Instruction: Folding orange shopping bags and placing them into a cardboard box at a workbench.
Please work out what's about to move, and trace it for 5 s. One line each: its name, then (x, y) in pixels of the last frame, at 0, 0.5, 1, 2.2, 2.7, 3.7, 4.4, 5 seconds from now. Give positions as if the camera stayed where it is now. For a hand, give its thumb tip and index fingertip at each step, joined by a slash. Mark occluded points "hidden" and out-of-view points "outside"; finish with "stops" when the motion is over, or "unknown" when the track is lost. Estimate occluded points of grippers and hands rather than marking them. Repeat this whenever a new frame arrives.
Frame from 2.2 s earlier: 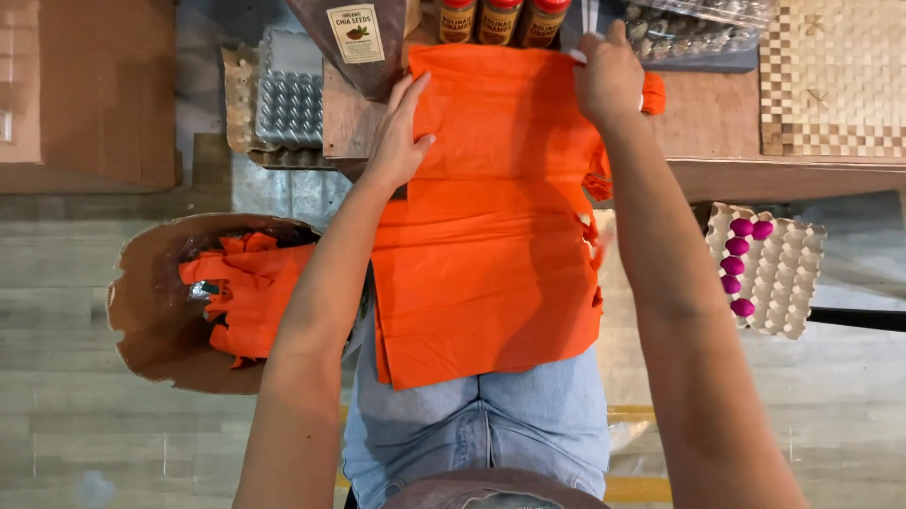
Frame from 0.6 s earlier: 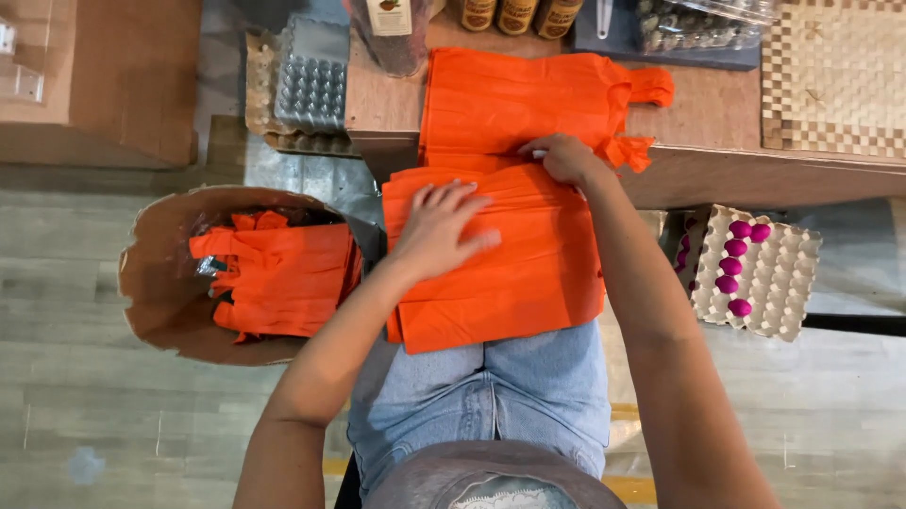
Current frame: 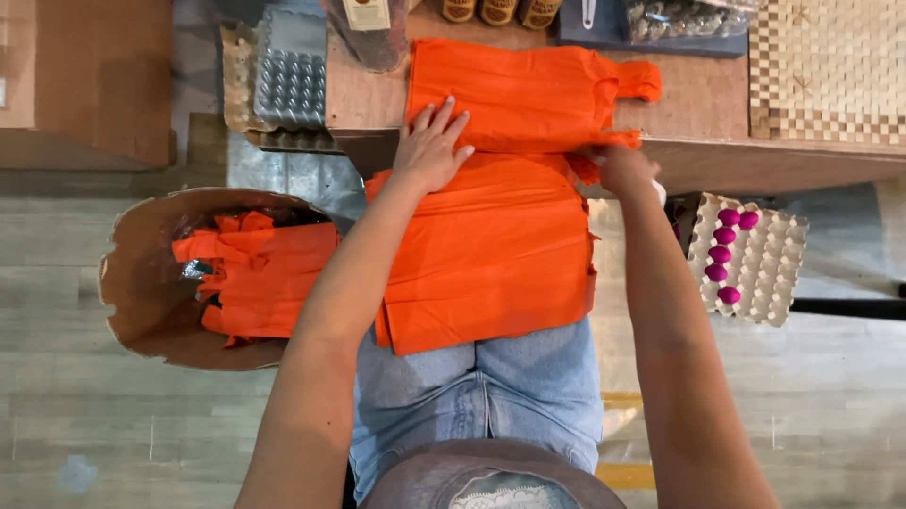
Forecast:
white wiping cloth: (655, 189) (589, 185) (436, 212) (532, 250) (596, 262) (500, 209) (609, 333) (694, 333)
orange shopping bag: (512, 99) (514, 123) stops
orange shopping bag: (488, 254) (488, 254) (491, 256) (475, 254) (481, 262) (458, 294) (463, 284) (466, 291)
left hand: (471, 146)/(466, 115) (441, 158)/(422, 111) (415, 260)/(392, 223) (401, 300)/(384, 262) (404, 303)/(398, 263) (377, 349)/(370, 309) (408, 402)/(400, 384) (399, 403)/(406, 396)
right hand: (602, 165)/(605, 157) (597, 153)/(590, 131) (441, 186)/(432, 163) (536, 266)/(533, 246) (603, 266)/(603, 261) (509, 223)/(507, 208) (622, 348)/(606, 338) (709, 346)/(686, 337)

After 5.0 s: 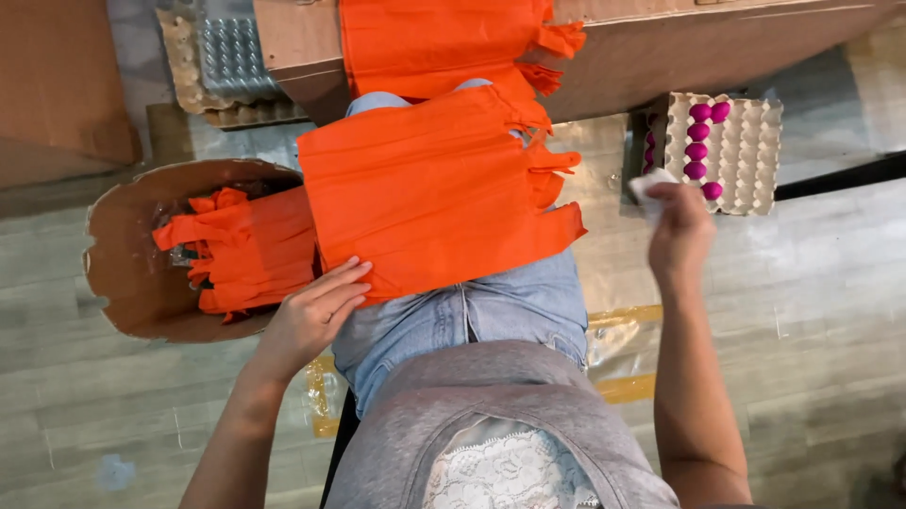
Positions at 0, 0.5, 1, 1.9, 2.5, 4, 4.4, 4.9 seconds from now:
white wiping cloth: (653, 191) (524, 245) (642, 163) outside (350, 129) (622, 218) (510, 195) outside
orange shopping bag: (425, 195) (425, 193) (423, 192) (426, 149) (445, 183) (437, 194) (432, 160) (448, 39)
left hand: (367, 298)/(373, 292) (361, 293)/(360, 290) (299, 232)/(294, 231) (260, 34)/(259, 32) (327, 124)/(317, 92) (360, 297)/(388, 273) (397, 242)/(402, 223) outside
right hand: (669, 202)/(645, 196) (510, 268)/(512, 252) (616, 194)/(614, 176) (600, 25)/(613, 10) (357, 146)/(349, 119) (638, 213)/(613, 201) (519, 240)/(504, 196) outside

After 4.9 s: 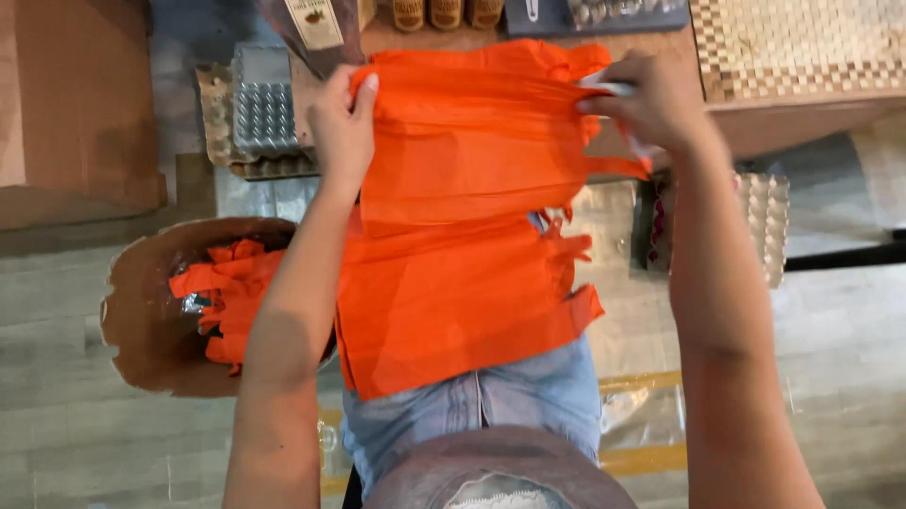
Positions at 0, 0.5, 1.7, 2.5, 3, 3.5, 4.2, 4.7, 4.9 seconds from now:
white wiping cloth: (617, 102) (551, 43) (498, 142) (495, 101) (482, 90) (549, 136) (511, 176) (375, 224) (442, 184)
orange shopping bag: (474, 146) (470, 104) (465, 91) (454, 101) (454, 95) (455, 91) (452, 110) stops
left hand: (371, 78)/(374, 89) (379, 56)/(375, 63) (436, 106)/(433, 54) (412, 142)/(400, 144) (404, 108)/(401, 121) (380, 78)/(396, 112) (389, 261)/(346, 217) (376, 257)/(356, 232) (373, 255)/(358, 232)
right hand: (580, 109)/(594, 96) (533, 60)/(546, 41) (504, 139)/(489, 146) (505, 103)/(476, 93) (461, 120)/(465, 91) (502, 127)/(490, 114) (515, 173)/(507, 126) (391, 232)/(379, 217) (440, 187)/(448, 180)

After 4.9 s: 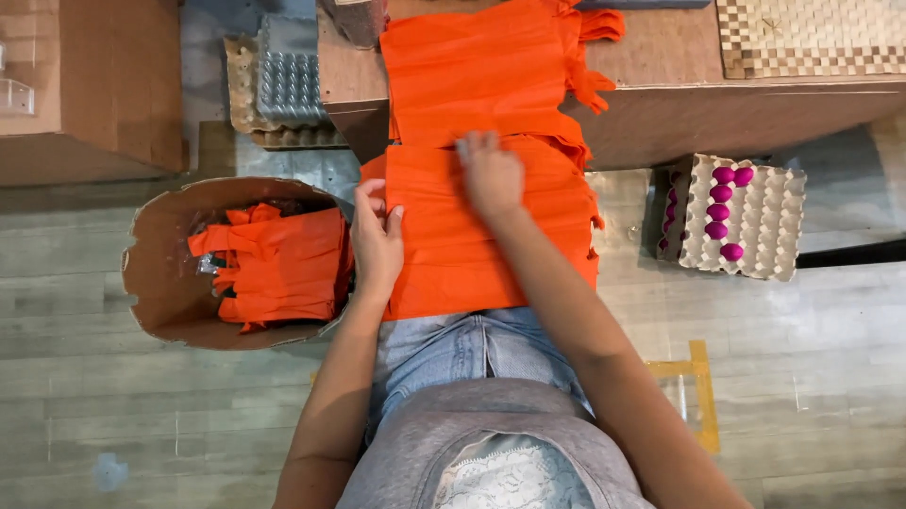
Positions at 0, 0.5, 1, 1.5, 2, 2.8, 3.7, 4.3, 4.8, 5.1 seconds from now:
white wiping cloth: (464, 148) (587, 171) (387, 236) (570, 241) (639, 205) (560, 175) (435, 283) (621, 270) (455, 302) (452, 279)
left hand: (394, 209)/(381, 185) (382, 211)/(374, 188) (382, 239)/(392, 209) (405, 234)/(403, 217) (411, 253)/(379, 211) (459, 269)/(427, 215) (396, 320)/(390, 306) (388, 309)/(385, 313) (386, 296)/(390, 294) (385, 279)/(388, 276)
right hand: (462, 151)/(470, 144) (595, 157)/(600, 165) (400, 244)/(393, 230) (568, 233)/(571, 228) (644, 194)/(649, 182) (559, 164)/(560, 156) (440, 288)/(438, 278) (639, 254)/(640, 246) (445, 310)/(445, 283) (441, 287)/(440, 278)

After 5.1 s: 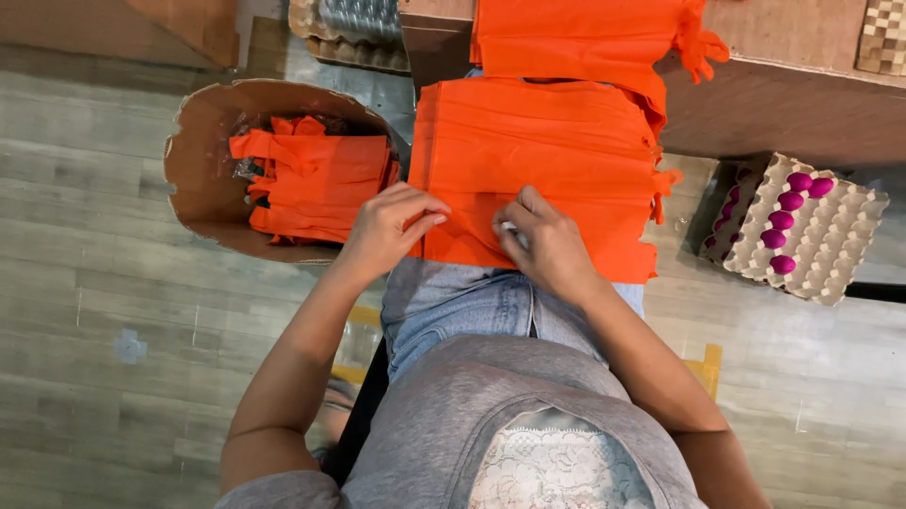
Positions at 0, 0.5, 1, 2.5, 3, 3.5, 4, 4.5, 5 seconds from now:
white wiping cloth: (511, 230) (628, 234) outside outside outside outside outside outside (696, 102)
orange shopping bag: (538, 177) (543, 161) (586, 120) outside outside (587, 20) outside outside (580, 5)
left hand: (445, 215)/(449, 213) (449, 182)/(450, 176) (445, 49)/(414, 24) (448, 19)/outside (476, 53)/(447, 22) (484, 25)/(479, 37) outside (524, 23)/outside (512, 23)/outside
right hand: (498, 236)/(499, 227) (627, 256)/(623, 224) (867, 177)/(873, 150) outside outside outside outside outside (717, 84)/(717, 67)

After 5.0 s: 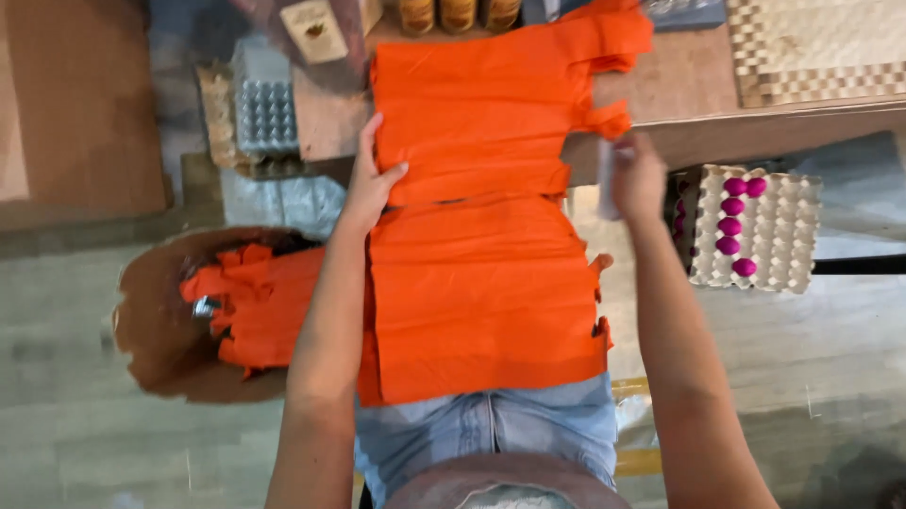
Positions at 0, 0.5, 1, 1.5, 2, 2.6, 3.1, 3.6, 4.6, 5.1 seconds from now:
white wiping cloth: (609, 177) (404, 234) (432, 246) (576, 215) (464, 272) (399, 435) (488, 341) (663, 284) (617, 280) (447, 395)
left hand: (412, 163)/(382, 113) (433, 297)/(391, 256) (436, 305)/(380, 267) (434, 305)/(376, 271) (393, 254)/(397, 225) (426, 279)/(418, 247) (431, 309)/(411, 264) (430, 309)/(412, 265) (411, 401)/(405, 386) (400, 423)/(396, 408)
right hand: (623, 159)/(618, 143) (428, 235)/(421, 218) (449, 267)/(432, 239) (582, 234)/(582, 211) (414, 287)/(397, 259) (427, 418)/(388, 424) (525, 354)/(485, 324) (661, 308)/(661, 273) (631, 296)/(612, 271) (444, 413)/(431, 390)

